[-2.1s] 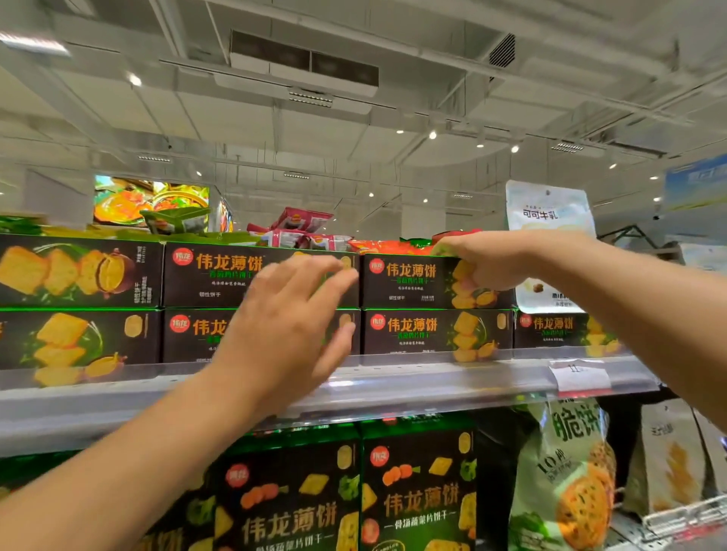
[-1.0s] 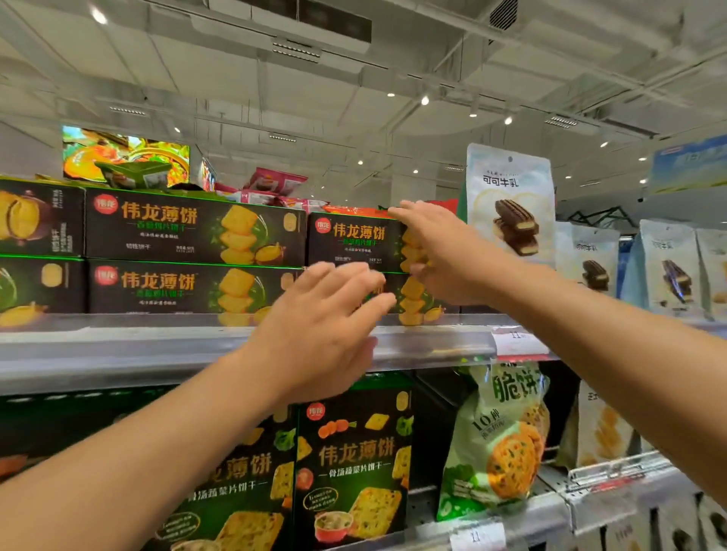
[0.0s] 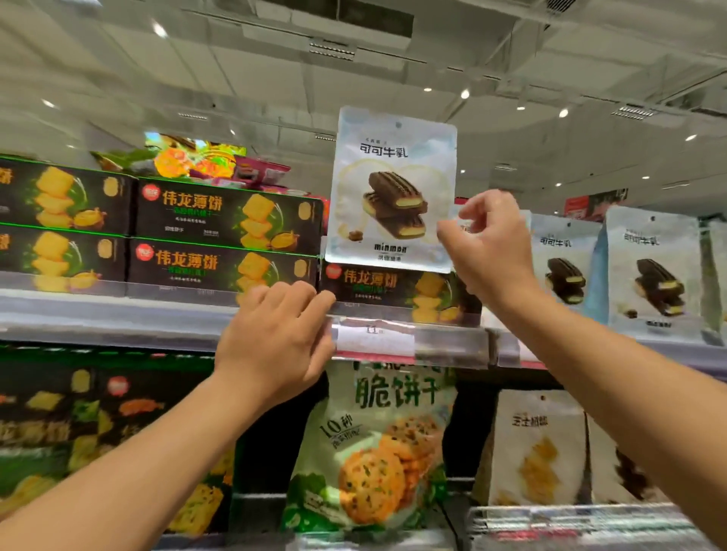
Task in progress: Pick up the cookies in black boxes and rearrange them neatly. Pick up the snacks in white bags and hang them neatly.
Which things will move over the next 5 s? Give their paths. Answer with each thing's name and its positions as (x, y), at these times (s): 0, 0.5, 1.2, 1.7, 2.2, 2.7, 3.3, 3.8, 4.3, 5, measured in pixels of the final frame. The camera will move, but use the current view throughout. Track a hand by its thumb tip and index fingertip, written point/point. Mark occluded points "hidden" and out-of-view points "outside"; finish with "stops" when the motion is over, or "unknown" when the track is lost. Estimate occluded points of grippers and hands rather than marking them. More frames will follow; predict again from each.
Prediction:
white and blue chocolate snack bag: (393, 191) (393, 191) (578, 188) (541, 257) (528, 262) stops
large white cheese snack bag: (538, 454) (538, 454) (538, 454) (538, 454) (538, 454) (538, 454) (538, 454) (541, 443) (647, 485) outside
left hand: (325, 330)/(315, 304) (322, 330)/(315, 306) (456, 334)/(448, 300) (496, 352)/(477, 317) (496, 349)/(479, 322) (500, 350)/(480, 325) (536, 459)/(475, 400) (506, 421)/(519, 419) (621, 455)/(633, 432) outside
right hand: (440, 222)/(459, 212) (394, 228)/(412, 213) (579, 243)/(602, 204) (544, 290)/(553, 270) (533, 297)/(539, 282) (594, 360)/(584, 320) (599, 401)/(586, 340) (590, 420)/(585, 359) (691, 442)/(693, 447) outside

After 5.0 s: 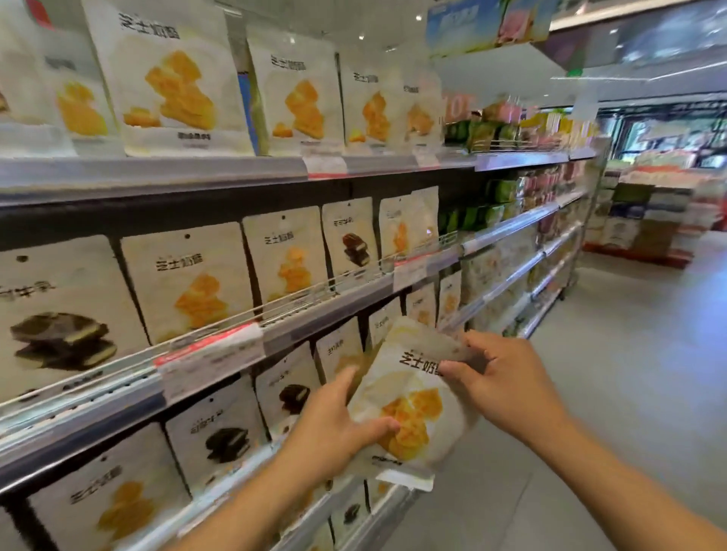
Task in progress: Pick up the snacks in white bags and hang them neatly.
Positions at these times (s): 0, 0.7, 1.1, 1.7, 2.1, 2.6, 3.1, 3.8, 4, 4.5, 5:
large white cheese snack bag: (411, 403) (435, 304) (432, 271) (448, 263) (418, 217) (374, 226) (358, 226) (351, 244) (351, 245) (398, 228) hidden
white and blue chocolate snack bag: (351, 242) (351, 242) (355, 245) (383, 212) (348, 300) (330, 357) (326, 346) (329, 347) (329, 342) (328, 360) (175, 526)
left hand: (403, 422)/(384, 377) (405, 247)/(395, 243) (365, 218)/(347, 183) (396, 174)/(390, 179) (365, 234)/(356, 244) (336, 287)/(339, 302) (335, 276)/(337, 291) (339, 285)/(345, 299) (345, 281)/(345, 295) (342, 299)/(339, 307) (129, 547)/outside
right hand: (438, 366)/(467, 377) (457, 273)/(462, 276) (439, 244)/(451, 246) (445, 236)/(445, 237) (420, 186)/(417, 187) (376, 194)/(374, 192) (361, 194)/(365, 196) (347, 217)/(343, 211) (348, 218)/(341, 209) (376, 315)/(355, 287) (214, 472)/(208, 462)

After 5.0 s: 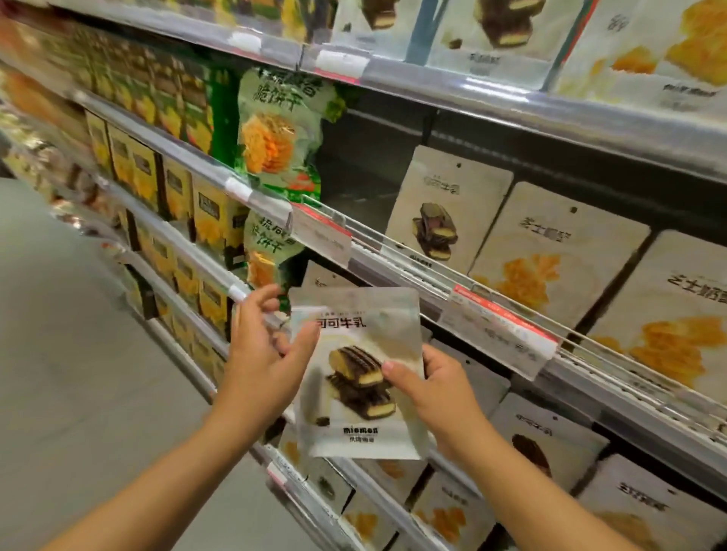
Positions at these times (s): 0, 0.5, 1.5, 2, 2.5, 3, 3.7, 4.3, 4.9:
white and blue chocolate snack bag: (359, 373) (336, 300) (383, 203) (393, 212) (399, 202) (398, 202) (398, 202) hidden hidden
small white coconut snack bag: (326, 279) (326, 279) (326, 279) (326, 279) (326, 279) (321, 302) (281, 311) (344, 503) outside
left hand: (314, 322)/(278, 283) (297, 296)/(285, 281) (341, 189)/(334, 176) (338, 197)/(339, 182) (291, 198)/(299, 185) (313, 286)/(313, 273) (289, 282)/(288, 279) (352, 464)/(362, 456) outside
right hand: (382, 364)/(382, 351) (336, 278)/(338, 263) (342, 205)/(359, 203) (338, 215)/(343, 215) (359, 215)/(368, 208) (346, 229)/(355, 215) (303, 325)/(315, 320) (382, 537)/(392, 543) outside

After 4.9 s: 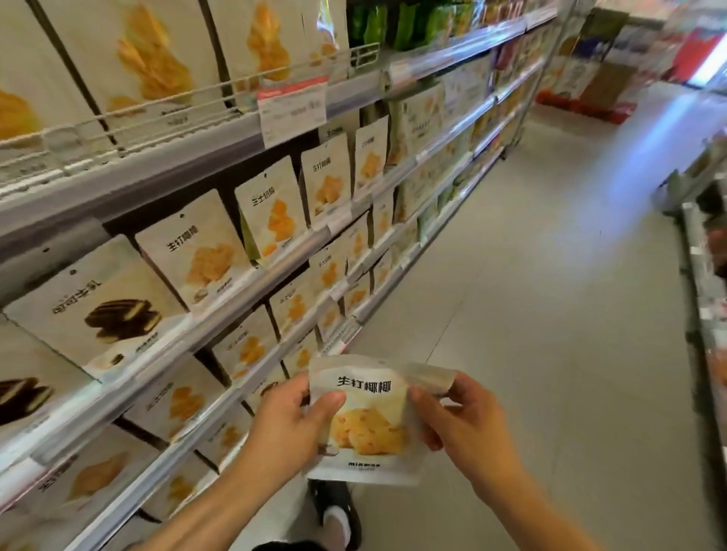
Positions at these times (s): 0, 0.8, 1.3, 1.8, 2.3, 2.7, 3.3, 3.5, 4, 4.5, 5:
small white coconut snack bag: (369, 421) (376, 246) (388, 228) (390, 223) (329, 220) (279, 216) (268, 211) (273, 220) (267, 212) stops
small white cheese snack bag: (275, 212) (275, 212) (279, 209) (291, 209) (282, 298) (273, 329) (266, 313) (273, 310) (286, 304) (258, 404) outside
left hand: (338, 394)/(347, 380) (357, 236)/(361, 230) (295, 187)/(266, 156) (286, 178)/(285, 183) (265, 269)/(261, 267) (246, 307)/(248, 309) (245, 298)/(247, 296) (245, 289)/(245, 288) (262, 290)/(264, 289) (221, 400)/(209, 406) outside
right hand: (413, 393)/(416, 388) (380, 205)/(380, 214) (385, 197)/(389, 202) (384, 194)/(394, 192) (323, 178)/(327, 182) (282, 165)/(287, 173) (275, 176)/(276, 174) (275, 184)/(279, 184) (284, 201)/(262, 192) (235, 374)/(237, 372) outside

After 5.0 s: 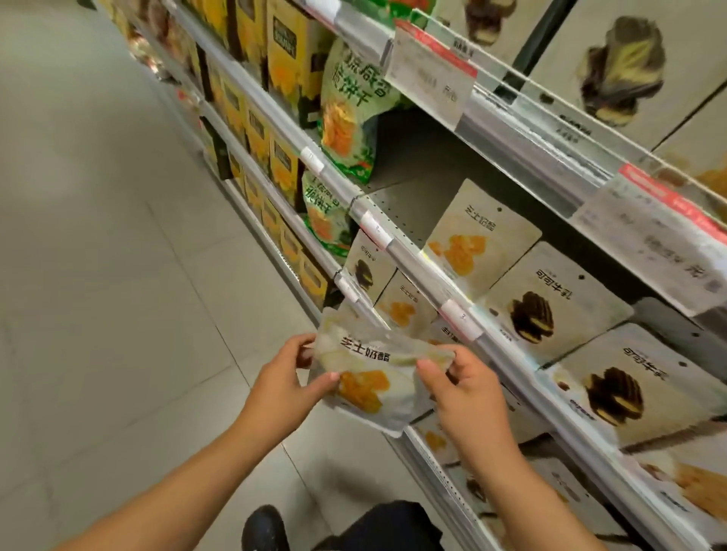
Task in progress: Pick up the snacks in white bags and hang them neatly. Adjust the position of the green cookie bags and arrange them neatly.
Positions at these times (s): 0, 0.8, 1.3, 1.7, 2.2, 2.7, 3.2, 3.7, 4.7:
small white cheese snack bag: (373, 375) (386, 173) (404, 185) (403, 189) (400, 179) hidden hidden hidden hidden
left hand: (342, 375)/(328, 341) (363, 175)/(365, 167) (387, 185)/(388, 180) (386, 187)/(383, 186) (371, 210)/(364, 208) (534, 457)/(513, 457) outside outside unknown
right hand: (419, 360)/(414, 356) (423, 169)/(417, 155) (437, 177)/(443, 174) (436, 182)/(443, 178) (429, 223)/(443, 213) outside unknown

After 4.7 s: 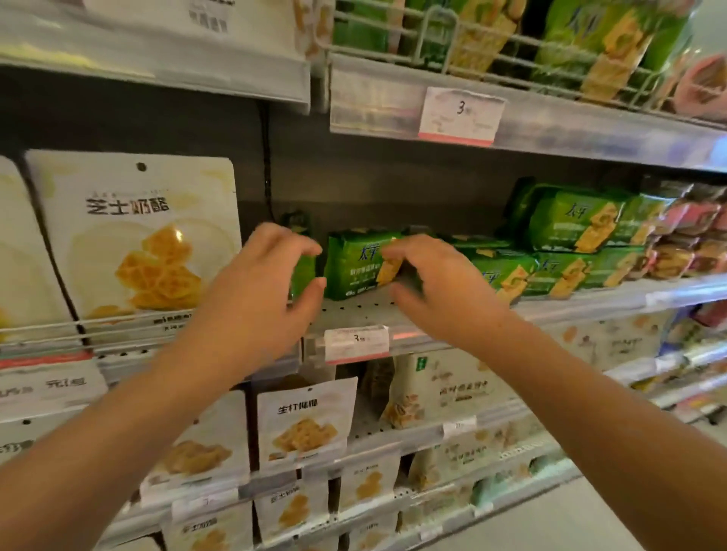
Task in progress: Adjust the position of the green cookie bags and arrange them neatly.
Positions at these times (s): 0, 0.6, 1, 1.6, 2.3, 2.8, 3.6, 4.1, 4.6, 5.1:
green cracker pack: (363, 264) (361, 264) (374, 274) (403, 284) (401, 284) (435, 223) stops
green cracker pack: (298, 259) (297, 263) (290, 264) (374, 244) stops
green cracker pack: (498, 276) (498, 276) (498, 276) (498, 276) (493, 278) (543, 229) stops
green cracker pack: (366, 25) (366, 25) (366, 25) (366, 25) (366, 25) (366, 25) (366, 25) (359, 22) (337, 25) outside
left hand: (328, 276)/(322, 249) (318, 251)/(300, 227) (298, 257)/(306, 230) (379, 226)/(381, 197) (406, 290)/(394, 240) (486, 241)/(494, 192) (463, 70)/(444, 3) outside outside outside
right hand: (391, 284)/(379, 249) (372, 260)/(359, 236) (378, 266)/(366, 237) (485, 256)/(459, 208) (487, 289)/(449, 234) (501, 235)/(467, 187) (471, 9)/outside outside (503, 10)/outside (511, 13)/outside

